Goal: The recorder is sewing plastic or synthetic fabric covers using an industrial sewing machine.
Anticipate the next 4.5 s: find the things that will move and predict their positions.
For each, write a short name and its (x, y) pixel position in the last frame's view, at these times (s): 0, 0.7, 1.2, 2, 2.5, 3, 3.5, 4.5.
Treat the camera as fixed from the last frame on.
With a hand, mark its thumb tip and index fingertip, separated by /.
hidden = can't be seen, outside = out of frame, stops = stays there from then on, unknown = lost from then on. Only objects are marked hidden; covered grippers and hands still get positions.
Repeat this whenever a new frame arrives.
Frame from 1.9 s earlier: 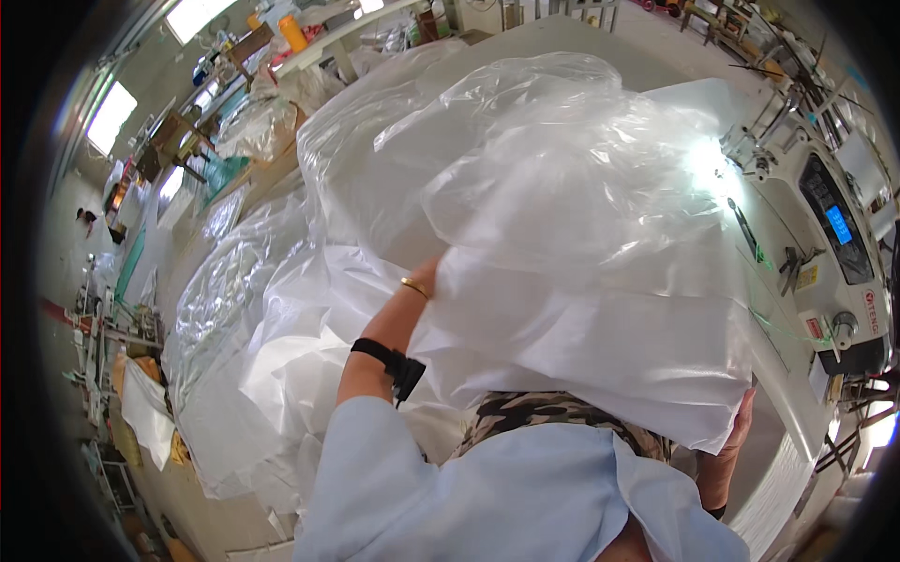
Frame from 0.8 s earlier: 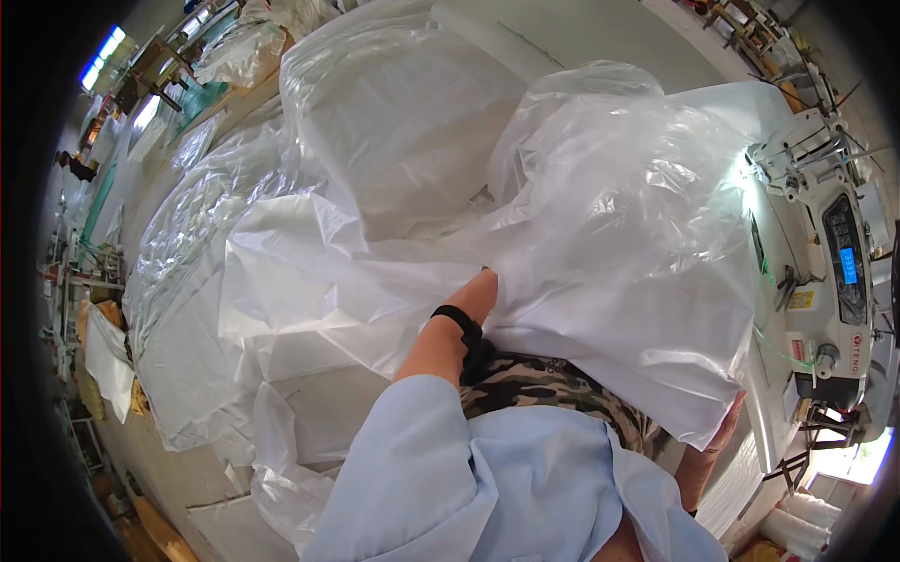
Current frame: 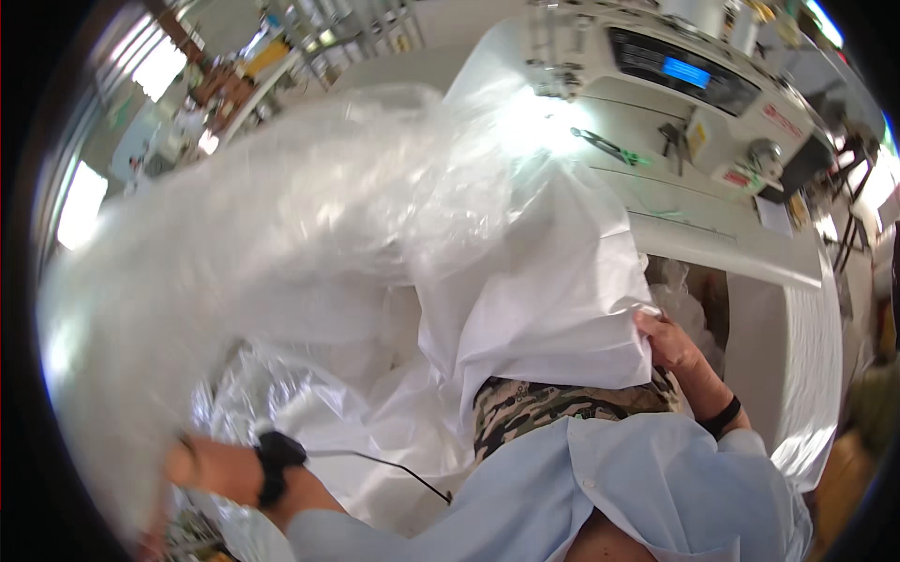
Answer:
white and clear plastic cover: (422, 239) (463, 260) (457, 255) (480, 284) (485, 286) (474, 292) (474, 286) (476, 274)
left hand: (174, 477)/(163, 480) (449, 402)/(458, 380) (444, 262)/(435, 268) (434, 277)/(421, 297) (462, 301)/(440, 306) (426, 286)/(417, 304) (383, 285)/(368, 297) (489, 323)/(480, 327)
right hand: (624, 314)/(605, 309) (621, 315)/(611, 291) (558, 381)/(546, 364) (512, 376)/(518, 387) (521, 389)/(505, 403) (535, 337)/(523, 317) (509, 372)/(520, 365) (512, 381)/(505, 360)

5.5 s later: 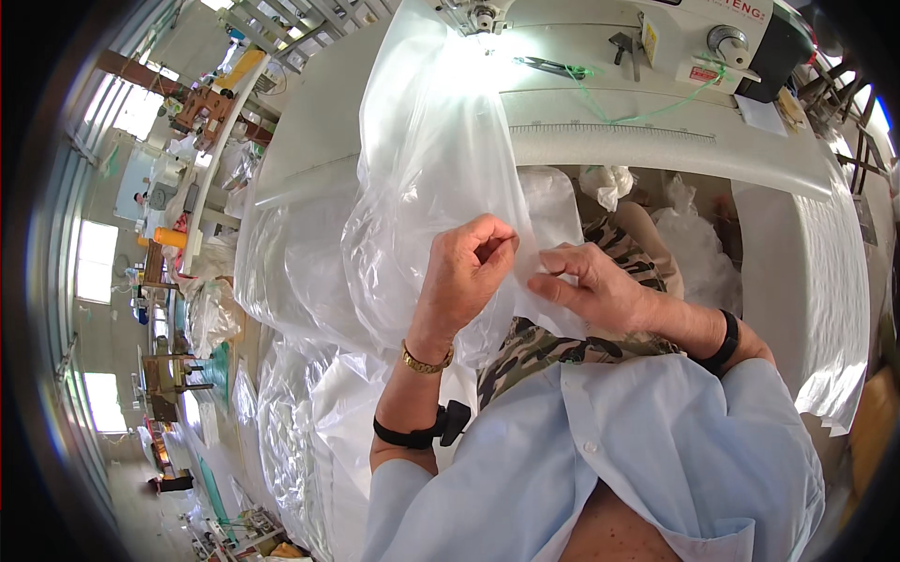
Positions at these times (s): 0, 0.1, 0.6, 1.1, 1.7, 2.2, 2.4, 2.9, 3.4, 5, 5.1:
white and clear plastic cover: (436, 176) (434, 179) (422, 179) (375, 170) (390, 222) (397, 225) (394, 221) (415, 181) (405, 152) (423, 160) (400, 168)
left hand: (511, 239)/(508, 245) (510, 242)/(508, 248) (440, 242)/(434, 254) (445, 248)/(441, 248) (484, 284)/(490, 277) (482, 282)/(478, 255) (469, 283)/(463, 245) (490, 258)/(499, 240) (482, 166)/(483, 168) (385, 277)/(358, 284) (283, 274)/(255, 288)
right hand: (532, 287)/(549, 291) (525, 300)/(544, 299) (490, 271)/(489, 248) (384, 283)/(379, 268) (440, 162)/(421, 153) (494, 119)/(477, 116) (486, 118)/(471, 110) (488, 112)/(476, 91) (489, 111)/(470, 81) (537, 204)/(526, 206) (537, 242)/(515, 250)

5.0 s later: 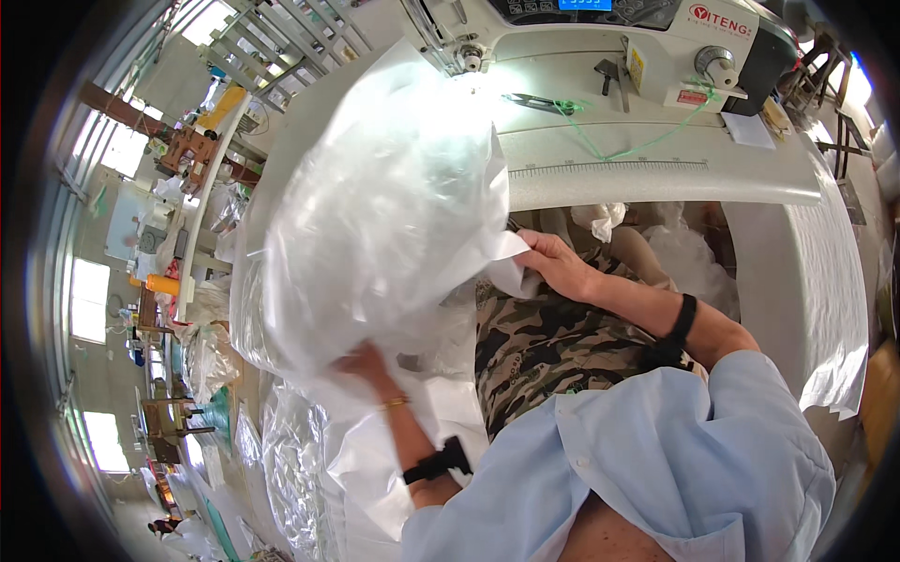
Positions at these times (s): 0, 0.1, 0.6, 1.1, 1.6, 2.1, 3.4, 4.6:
white and clear plastic cover: (387, 218) (365, 237) (374, 271) (364, 254) (362, 281) (373, 307) (342, 285) (362, 269)
left hand: (366, 340)/(340, 350) (263, 355)/(237, 373) (392, 378)/(386, 377) (409, 280)/(406, 276) (477, 326)/(475, 325) (498, 339)/(493, 341) (459, 377)/(462, 372) (485, 364)/(493, 338)
right hand: (514, 256)/(502, 258) (523, 308)/(501, 317) (518, 362)/(523, 364) (507, 355)/(497, 353) (512, 358)/(524, 359) (520, 374)/(527, 371) (487, 308)/(469, 298) (452, 165)/(443, 153)

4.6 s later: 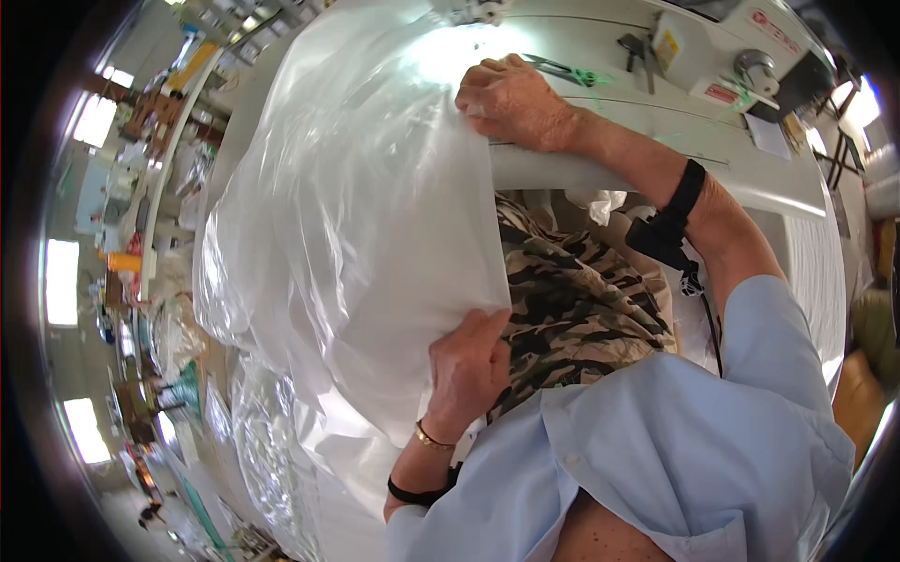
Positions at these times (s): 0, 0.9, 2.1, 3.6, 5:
white and clear plastic cover: (366, 225) (340, 154) (358, 189) (405, 227) (421, 195)
left hand: (492, 341)/(504, 315) (469, 148)/(466, 157) (370, 260)/(381, 257) (526, 245)/(511, 263) (549, 258)/(548, 252)
right hand: (477, 120)/(469, 107) (475, 126)/(469, 86) (556, 224)/(535, 231) (604, 212)/(613, 201) (573, 193)/(572, 181)

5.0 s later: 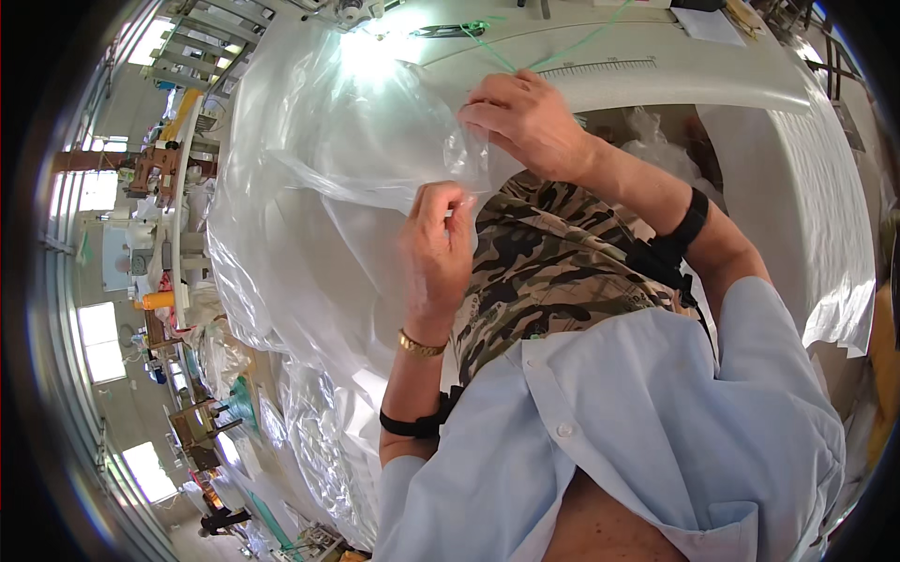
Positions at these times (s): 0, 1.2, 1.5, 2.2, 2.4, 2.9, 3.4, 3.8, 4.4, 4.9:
white and clear plastic cover: (337, 176) (329, 191) (331, 196) (319, 214) (310, 223) (308, 224) (324, 203) (335, 200) (335, 190) (315, 183)
left hand: (469, 200)/(464, 195) (475, 215)/(479, 192) (483, 222)/(485, 196) (456, 220)/(453, 210) (433, 218)/(432, 210) (423, 221)/(420, 212) (482, 203)/(482, 196) (495, 215)/(499, 202) (499, 216)/(501, 202) (427, 218)/(401, 187)
right hand: (484, 135)/(475, 124) (506, 184)/(504, 205) (499, 163)/(501, 190) (493, 149)/(483, 117) (491, 162)/(459, 144) (449, 136)/(445, 132) (462, 124)/(465, 93) (502, 177)/(502, 188) (481, 181)/(496, 210) (478, 156)/(478, 191)

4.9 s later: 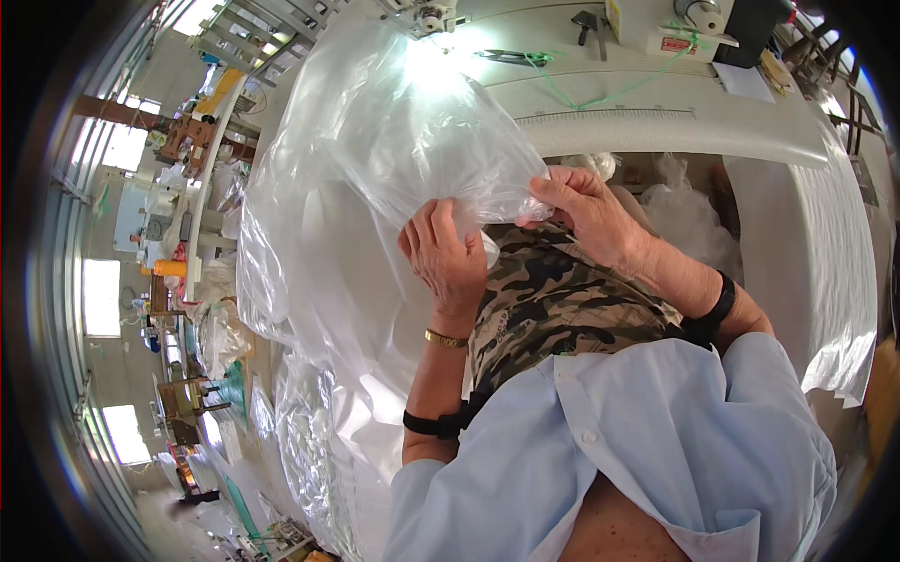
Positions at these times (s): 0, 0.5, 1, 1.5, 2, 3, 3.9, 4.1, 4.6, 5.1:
white and clear plastic cover: (373, 176) (367, 208) (369, 216) (364, 238) (367, 228) (349, 164) (319, 172) (314, 173) (313, 169) (310, 186)
left hand: (470, 229)/(452, 195) (521, 313)/(508, 293) (505, 218)/(509, 209) (496, 228)/(487, 212) (574, 305)/(572, 266) (484, 247)/(490, 251) (458, 137)/(454, 138) (454, 116)/(450, 119) (444, 88)/(442, 82) (402, 82)/(406, 77)
right hand: (535, 177)/(529, 209) (505, 220)/(502, 242) (520, 237)/(536, 244) (532, 249)/(541, 241) (501, 213)/(519, 231) (464, 108)/(468, 93) (463, 100)/(463, 89) (467, 97)/(466, 90) (468, 92)/(461, 82) (531, 66)/(541, 56)

